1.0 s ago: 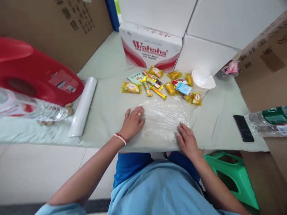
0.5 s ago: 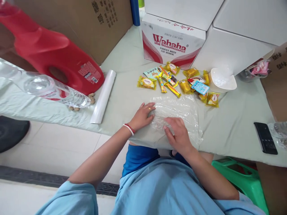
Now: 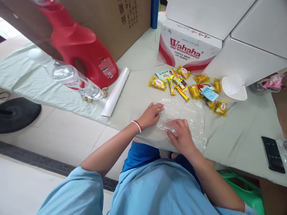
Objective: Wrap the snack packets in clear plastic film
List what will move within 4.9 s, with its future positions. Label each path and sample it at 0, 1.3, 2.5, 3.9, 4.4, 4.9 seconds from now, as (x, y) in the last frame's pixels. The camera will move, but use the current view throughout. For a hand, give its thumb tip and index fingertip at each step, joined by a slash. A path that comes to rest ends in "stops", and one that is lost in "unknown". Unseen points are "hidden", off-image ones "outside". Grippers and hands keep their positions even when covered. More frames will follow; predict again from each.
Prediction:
clear plastic film sheet: (183, 122) (179, 122) (175, 122) (176, 128) stops
pale green snack packet: (164, 75) (164, 75) (164, 75) (175, 117) (172, 118) (178, 115)
left hand: (157, 115)/(165, 109) (157, 112)/(161, 110) (166, 116)/(164, 104) (165, 114)/(164, 104) stops
right hand: (166, 129)/(164, 124) (153, 142)/(149, 129) (186, 107)/(184, 105) (176, 111)/(175, 101) (172, 125)/(169, 116) (211, 95)/(208, 90)

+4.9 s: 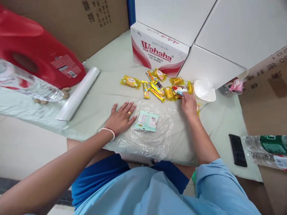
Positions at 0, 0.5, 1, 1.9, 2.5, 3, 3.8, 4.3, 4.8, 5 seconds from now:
clear plastic film sheet: (146, 131) (144, 131) (145, 130) (142, 130) (143, 128) (144, 123) (146, 120) (149, 121) (147, 121) (146, 125)
blue snack packet: (181, 91) (141, 124) (143, 124) (142, 124) (146, 125) stops
left hand: (135, 116)/(135, 106) (135, 117)/(136, 106) (135, 117)/(136, 106) (134, 117)/(136, 106) (116, 138)/(123, 135) (116, 138)/(117, 138) (139, 137)/(144, 132) (143, 128)/(150, 124) (144, 127)/(149, 123) (141, 126)/(145, 127)
right hand: (182, 97)/(181, 92) (142, 131)/(138, 121) (143, 131)/(142, 119) (142, 133)/(144, 119) (157, 154)/(153, 149) (163, 140)/(160, 140) (165, 123)/(166, 125) (154, 108)/(153, 101) (153, 113)/(151, 114) (150, 128)/(143, 124)

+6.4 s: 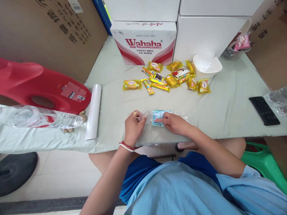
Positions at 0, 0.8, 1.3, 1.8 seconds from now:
clear plastic film sheet: (161, 118) (160, 119) (164, 118) (169, 117)
left hand: (146, 117)/(143, 120) (136, 97)/(138, 101) (152, 117)/(150, 119) (162, 117)/(164, 119)
right hand: (165, 123)/(156, 123) (164, 123)/(155, 122) (165, 124)/(157, 124) (179, 112)/(181, 109)

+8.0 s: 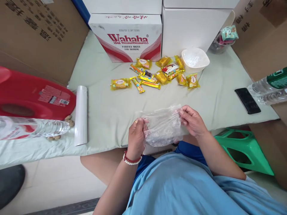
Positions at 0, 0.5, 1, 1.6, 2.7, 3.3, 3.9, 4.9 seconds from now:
clear plastic film sheet: (162, 125) (159, 114) (162, 114) (162, 119) (161, 114) (155, 115) stops
left hand: (143, 117)/(147, 124) (145, 122)/(151, 121) (158, 122)/(150, 113) (143, 104)/(143, 109) (134, 106)/(138, 104) (146, 108)/(143, 100) (145, 109)/(140, 100) (139, 108)/(134, 99)
right hand: (179, 111)/(180, 114) (177, 107)/(176, 106) (178, 116)/(175, 115) (179, 113)/(181, 111) (147, 146)/(146, 143) (149, 123)/(149, 111) (159, 125)/(155, 120) (150, 78)/(150, 76)

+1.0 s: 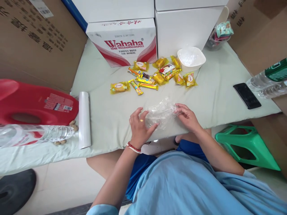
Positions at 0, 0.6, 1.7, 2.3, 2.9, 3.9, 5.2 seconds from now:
clear plastic film sheet: (161, 113) (161, 118) (160, 114) (155, 115) (155, 115) (155, 116) (153, 117)
left hand: (157, 122)/(149, 113) (141, 105)/(142, 110) (134, 107)/(138, 105) (145, 109)/(142, 101) (144, 109)/(140, 101) (138, 109)/(134, 100) (138, 109)/(134, 101)
right hand: (177, 115)/(174, 114) (178, 112)/(180, 109) (148, 145)/(147, 143) (149, 123)/(149, 112) (159, 125)/(155, 120) (148, 79)/(147, 77) (155, 86)/(153, 78)

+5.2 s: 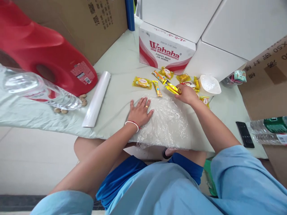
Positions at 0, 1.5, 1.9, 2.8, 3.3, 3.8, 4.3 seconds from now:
clear plastic film sheet: (162, 122) (161, 123) (161, 126) (162, 126) (161, 124) (161, 124) (162, 113)
pair of yellow snack sticks: (173, 89) (160, 117) (159, 117) (161, 119) (159, 120) (162, 121) (162, 121)
colourful yellow snack bar: (157, 88) (157, 88) (157, 88) (162, 111) (161, 116) (163, 117) (163, 117)
left hand: (153, 110)/(151, 100) (149, 108)/(150, 100) (148, 108)/(150, 100) (149, 108)/(151, 100) (144, 106)/(145, 99) (136, 144)/(143, 140) (138, 112)/(137, 113)
right hand: (175, 96)/(175, 88) (166, 122)/(163, 113) (161, 120)/(161, 112) (169, 113)/(165, 108) (169, 120)/(164, 114) (181, 148)/(177, 140) (185, 118)/(182, 120)

